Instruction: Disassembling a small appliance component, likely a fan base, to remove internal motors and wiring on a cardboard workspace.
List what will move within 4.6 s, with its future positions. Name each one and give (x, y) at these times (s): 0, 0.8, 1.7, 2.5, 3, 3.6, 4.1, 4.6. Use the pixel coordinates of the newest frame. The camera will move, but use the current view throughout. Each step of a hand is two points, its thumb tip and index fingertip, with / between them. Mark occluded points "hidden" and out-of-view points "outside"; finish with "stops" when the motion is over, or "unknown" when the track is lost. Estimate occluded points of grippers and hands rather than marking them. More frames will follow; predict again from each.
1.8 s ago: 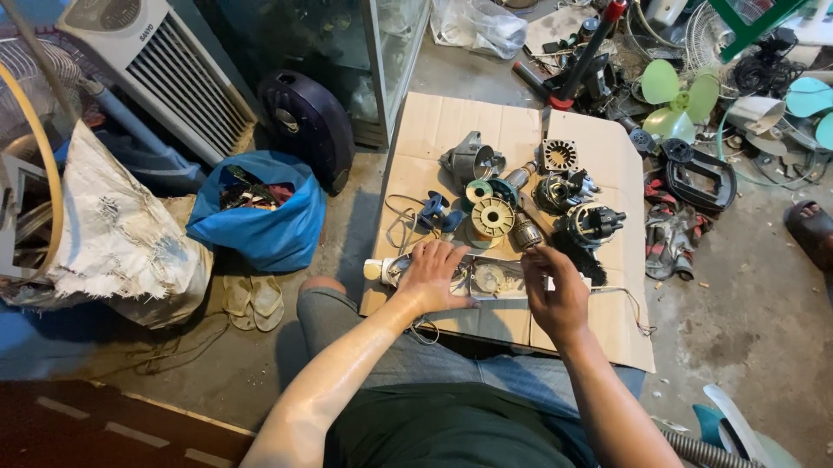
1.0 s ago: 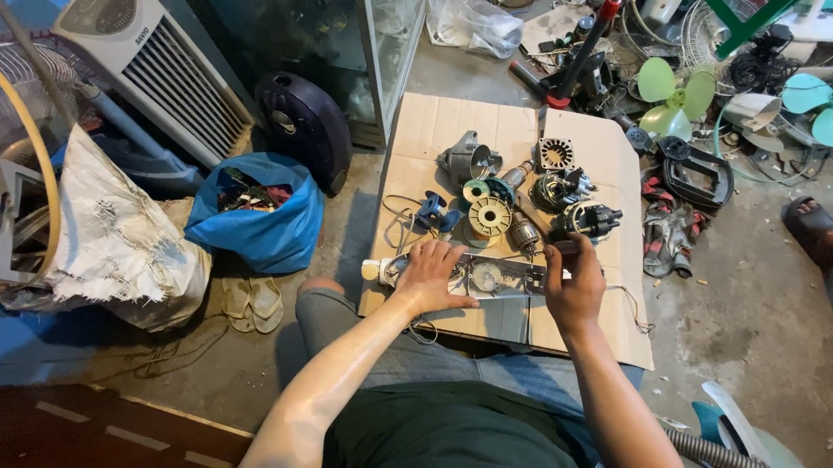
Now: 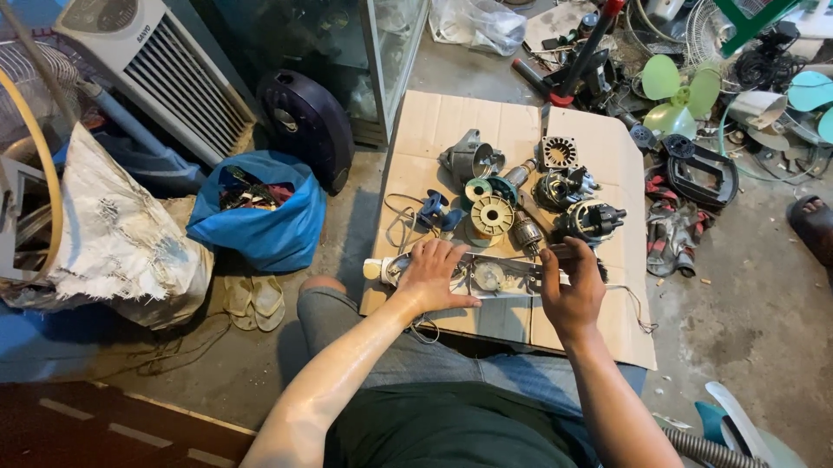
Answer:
thin metal screwdriver: (539, 255) (526, 262) (523, 265) (530, 261) (555, 240) (547, 233) (545, 238) (549, 244)
left hand: (479, 306)/(465, 246) (477, 305)/(465, 245) (474, 304)/(465, 247) (474, 304)/(465, 245) (477, 307)/(465, 246) (479, 307)/(471, 235) (477, 308)/(478, 225) (476, 309)/(481, 225)
right hand: (545, 251)/(566, 238) (532, 263)/(540, 240) (526, 270)/(528, 251) (537, 267)/(549, 245) (571, 244)/(590, 227) (559, 238)/(572, 225) (559, 244)/(572, 235) (564, 250)/(577, 241)

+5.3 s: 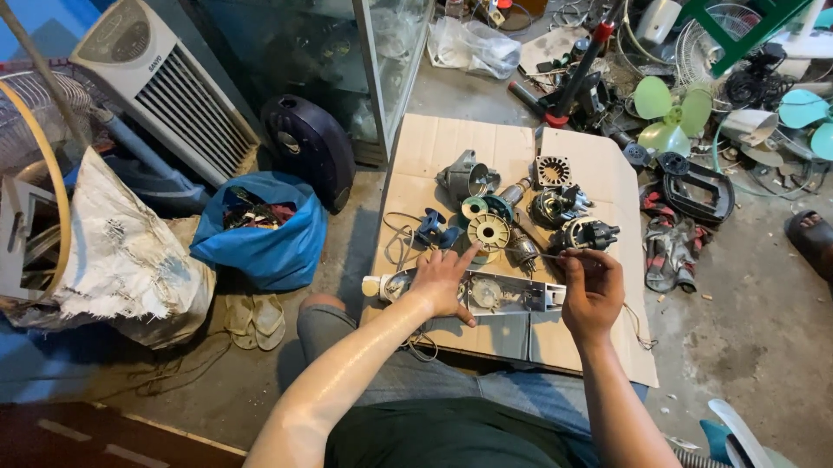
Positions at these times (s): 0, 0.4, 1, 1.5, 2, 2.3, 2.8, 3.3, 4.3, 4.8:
thin metal screwdriver: (545, 256) (545, 257) (556, 258) (562, 282) (534, 284) (533, 286) (530, 296) (537, 294) (527, 301) (526, 300)
left hand: (475, 326)/(477, 240) (473, 326)/(482, 244) (474, 324)/(473, 243) (472, 321)/(458, 259) (474, 322)/(458, 260) (474, 323)/(459, 261) (475, 323)/(460, 260) (462, 323)/(478, 287) stops
right hand: (569, 261)/(583, 253) (569, 263)/(582, 253) (586, 264)/(601, 257) (585, 276)/(597, 272) (551, 285)/(565, 280) (550, 286)/(559, 284) (552, 293)/(559, 290) (563, 294)/(570, 289) (554, 297)/(562, 291) (550, 295)/(558, 289)

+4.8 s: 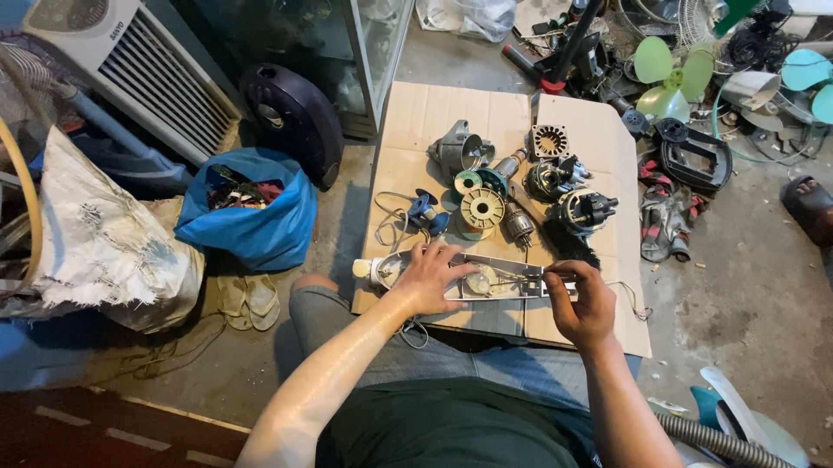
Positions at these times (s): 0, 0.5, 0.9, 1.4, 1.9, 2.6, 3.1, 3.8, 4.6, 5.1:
thin metal screwdriver: (525, 279) (514, 279) (512, 275) (510, 282) stops
right hand: (550, 274)/(558, 268) (535, 280)/(537, 259) (533, 274)/(542, 260) (520, 279)/(526, 269) (517, 295)/(515, 284) (515, 287)/(518, 282) (520, 285)/(516, 281) (524, 291)/(526, 281) (531, 300)/(532, 288) (527, 287)/(525, 278)

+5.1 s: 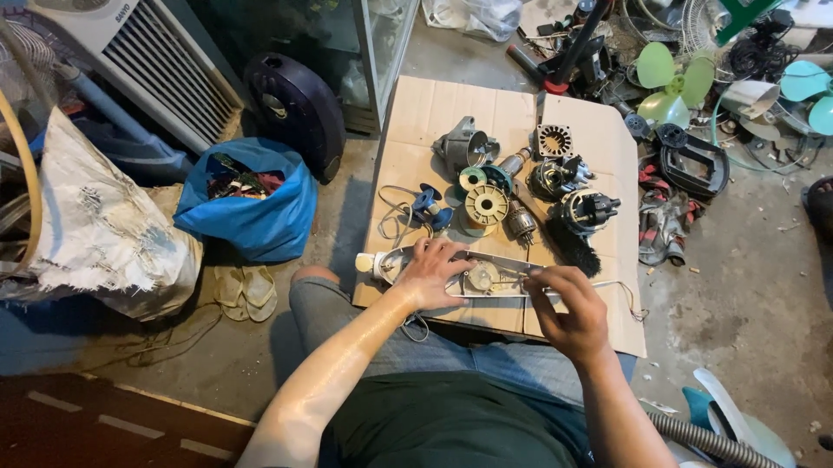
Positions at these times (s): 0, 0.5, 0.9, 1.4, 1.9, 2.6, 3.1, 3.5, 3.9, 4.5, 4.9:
right hand: (530, 284)/(529, 275) (537, 285)/(544, 268) (541, 283)/(544, 268) (544, 280)/(550, 261) (545, 285)/(544, 267) (546, 284)/(548, 270) (542, 286)/(543, 271) (539, 287)/(541, 273) (540, 286)/(540, 272) (532, 288)/(535, 276) (532, 292)/(532, 282)

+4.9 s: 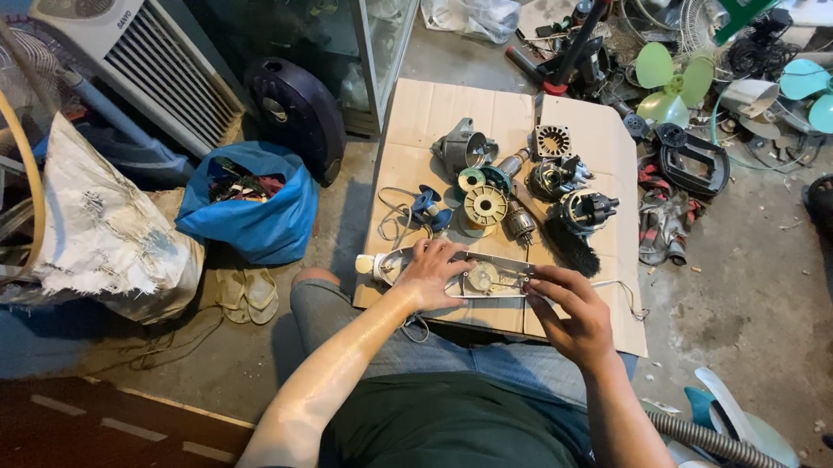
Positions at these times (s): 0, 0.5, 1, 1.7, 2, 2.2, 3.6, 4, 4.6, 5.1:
thin metal screwdriver: (514, 286) (515, 284) (517, 284) (514, 283) (508, 285) (509, 284) (513, 283) (518, 282) (561, 239) (553, 219)
right hand: (531, 293)/(531, 282) (534, 286)/(538, 275) (539, 286)/(542, 273) (532, 284)/(541, 270) (519, 290)/(519, 278) (523, 287)/(522, 276) (531, 286)/(539, 270) (539, 285)/(550, 270) (563, 236)/(590, 226) (560, 210)/(585, 198)

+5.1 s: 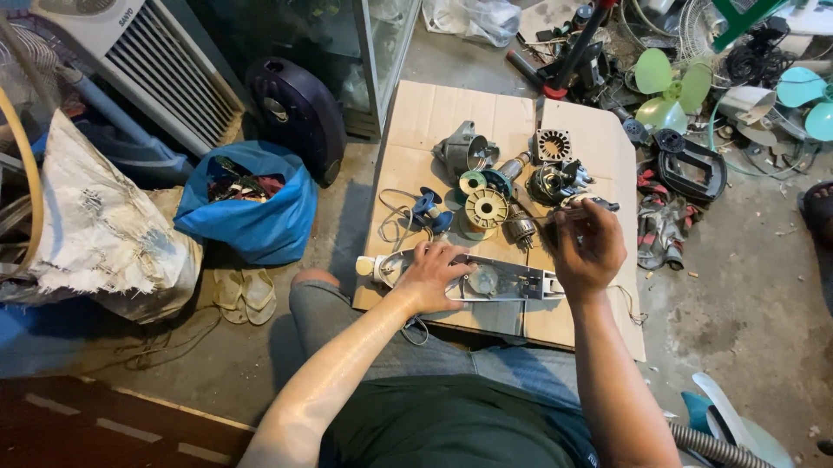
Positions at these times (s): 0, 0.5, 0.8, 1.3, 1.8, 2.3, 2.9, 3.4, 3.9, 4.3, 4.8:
right hand: (559, 213)/(585, 201) (571, 219)/(599, 207) (572, 221)/(601, 209) (571, 222)/(598, 208) (569, 234)/(582, 214) (567, 237)/(574, 220) (564, 240)/(573, 222) (564, 240)/(572, 224) (563, 240)/(570, 225) stops

